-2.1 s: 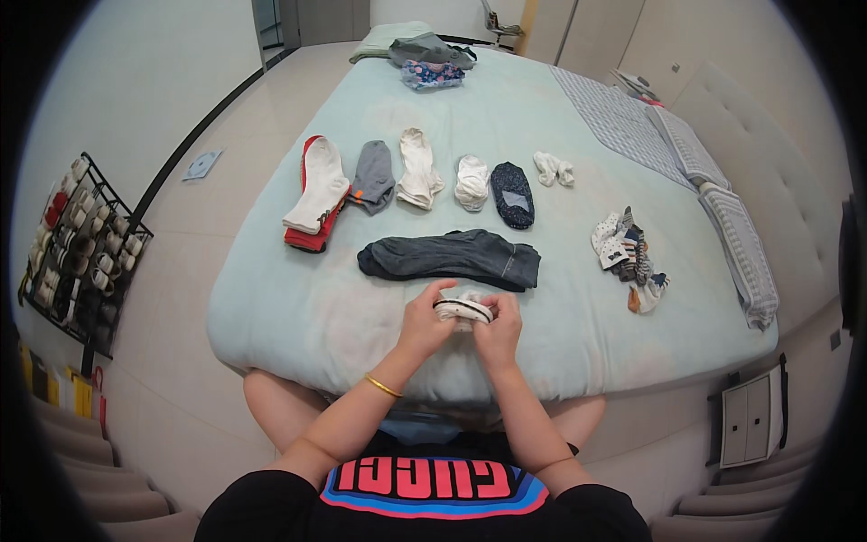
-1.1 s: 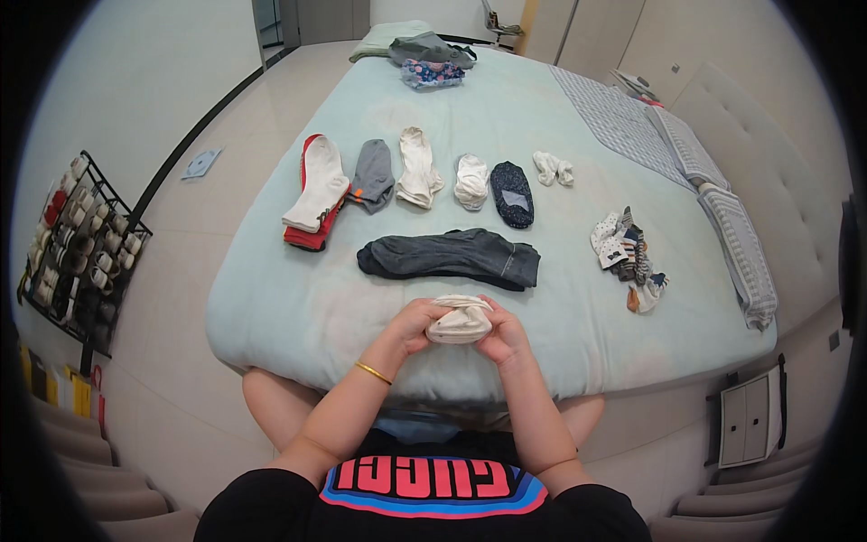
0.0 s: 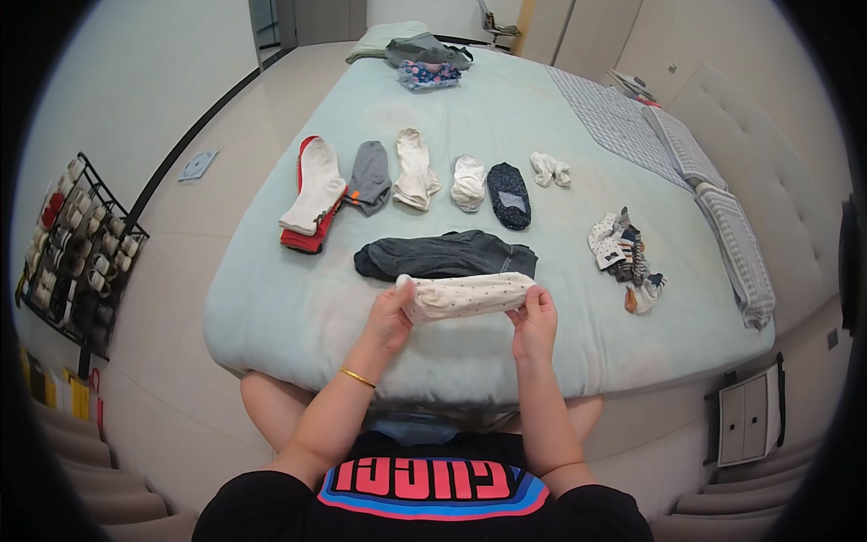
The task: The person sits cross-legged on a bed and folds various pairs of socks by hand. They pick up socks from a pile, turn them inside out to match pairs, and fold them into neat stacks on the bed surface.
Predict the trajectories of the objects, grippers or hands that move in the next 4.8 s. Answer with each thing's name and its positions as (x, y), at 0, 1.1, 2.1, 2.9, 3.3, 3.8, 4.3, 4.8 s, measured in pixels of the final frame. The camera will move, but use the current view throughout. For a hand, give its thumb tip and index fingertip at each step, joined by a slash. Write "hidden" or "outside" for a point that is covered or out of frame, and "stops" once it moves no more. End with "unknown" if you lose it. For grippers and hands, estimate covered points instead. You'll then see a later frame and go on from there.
white dotted sock with black trim: (467, 295) (488, 307) (510, 321) (449, 313) (437, 316) (429, 312) (437, 318) (446, 318)
left hand: (412, 283)/(426, 283) (498, 286)/(496, 258) (496, 292)/(491, 281) (411, 258)/(403, 250) (390, 281)/(384, 286) (375, 277)/(377, 278) (372, 291)/(372, 286) (378, 298)/(375, 291)
right hand: (536, 285)/(526, 289) (541, 287)/(545, 268) (532, 261)/(530, 257) (496, 296)/(507, 284) (497, 328)/(507, 349) (495, 325)/(490, 327) (511, 321)/(509, 319) (521, 319)/(518, 318)

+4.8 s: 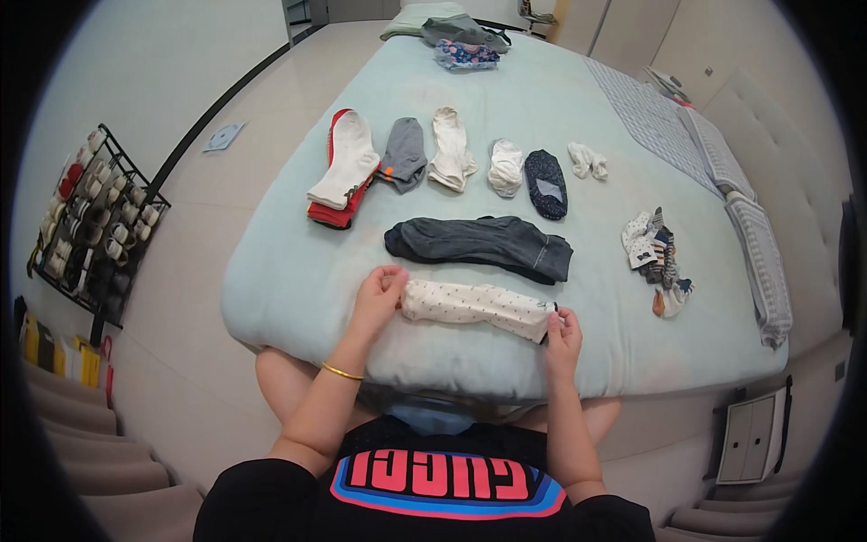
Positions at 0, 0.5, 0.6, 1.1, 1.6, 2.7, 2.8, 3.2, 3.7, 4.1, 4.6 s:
white dotted sock with black trim: (477, 305) (493, 310) (497, 309) (490, 314) stops
white dotted sock with black trim: (638, 240) (638, 240) (638, 240) (638, 240) (638, 240) (600, 278) (595, 268) (576, 247) (506, 236) (491, 245) (501, 276)
left hand: (406, 280)/(404, 272) (429, 282)/(425, 269) (435, 283)/(431, 265) (467, 332)/(467, 292) (480, 331)/(479, 281) (582, 273)/(581, 279) (578, 247)/(581, 255) (563, 233)/(562, 214) (510, 246)/(514, 221) (472, 254)/(466, 246) (486, 274)/(481, 245)
right hand: (552, 312)/(548, 310) (562, 305)/(566, 300) (566, 307)/(575, 295) (512, 332)/(535, 298) (623, 271)/(629, 268) (594, 296)/(599, 298) (606, 283)/(608, 282) (601, 233)/(603, 213) (543, 236)/(553, 215) (491, 274)/(504, 257) (519, 265)/(528, 251)

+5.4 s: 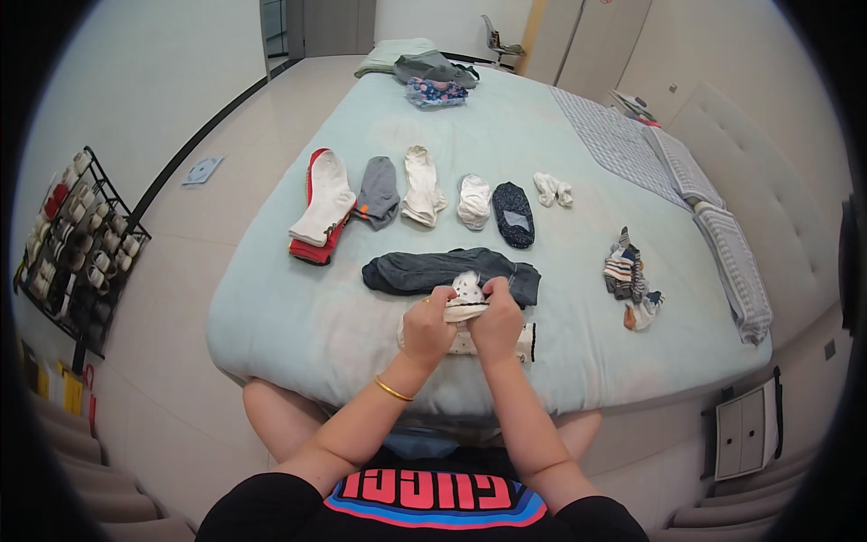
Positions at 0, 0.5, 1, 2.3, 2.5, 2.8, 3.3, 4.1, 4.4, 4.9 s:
white dotted sock with black trim: (466, 299) (457, 297) (469, 316) (479, 291) (491, 300) (522, 318) (466, 312) (494, 354) (485, 338) (490, 354)
left hand: (452, 306)/(450, 294) (446, 296)/(437, 276) (458, 296)/(465, 285) (446, 294)/(450, 290) (425, 292)/(419, 291) (455, 318)/(439, 292) (460, 290)/(461, 278) (453, 303)/(472, 285) (475, 308)/(474, 280) (480, 319)/(481, 296)
right hand: (476, 300)/(489, 288) (476, 310)/(482, 291) (483, 304)/(480, 279) (546, 283)/(540, 282) (583, 277)/(575, 275) (555, 268)/(551, 267) (480, 324)/(490, 310) (511, 292)/(505, 287) (502, 303)/(504, 291) (506, 309)/(495, 305)

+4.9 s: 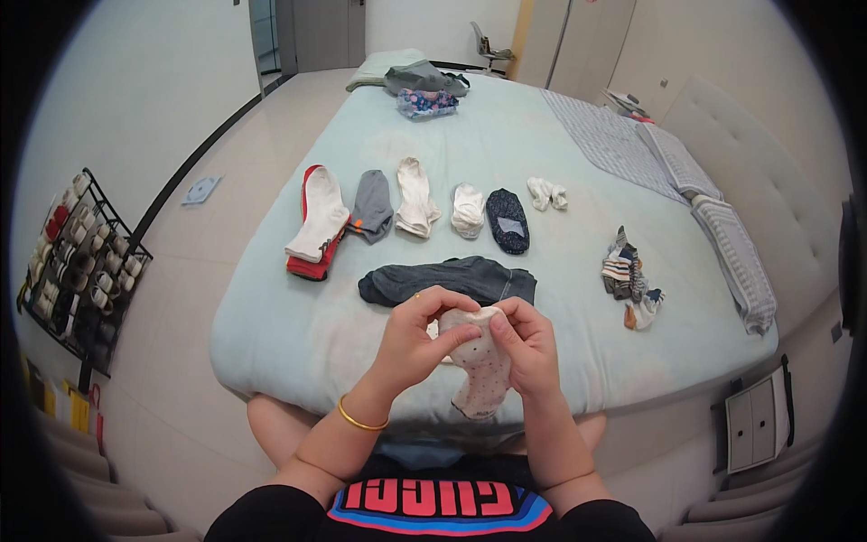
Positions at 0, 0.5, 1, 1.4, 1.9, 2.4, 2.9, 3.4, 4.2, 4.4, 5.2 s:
white dotted sock with black trim: (457, 351) (457, 351) (457, 351) (457, 351) (457, 351) (457, 351) (457, 351) (457, 351) (480, 353) (469, 354) (410, 363)
white dotted sock with black trim: (482, 363) (434, 334) (425, 336) (466, 332) (466, 337) (466, 344) (467, 341) (467, 341) (469, 343) (471, 344) (427, 357)
left hand: (472, 329)/(472, 306) (405, 277)/(400, 277) (393, 289)/(391, 291) (399, 300)/(396, 304) (405, 310)/(399, 314) (408, 321)/(398, 322) (446, 361)/(441, 325) (403, 328)/(400, 326) (413, 325)/(401, 327) (419, 335)/(397, 334) (378, 317)/(369, 302)
right hand: (498, 317)/(487, 314) (467, 385)/(495, 364) (458, 383)/(468, 354) (541, 321)/(537, 314) (530, 337)/(536, 321) (525, 349)/(532, 331) (468, 366)/(482, 331) (524, 350)/(544, 331) (523, 338)/(530, 337) (523, 348)/(525, 345) (470, 381)/(469, 381)

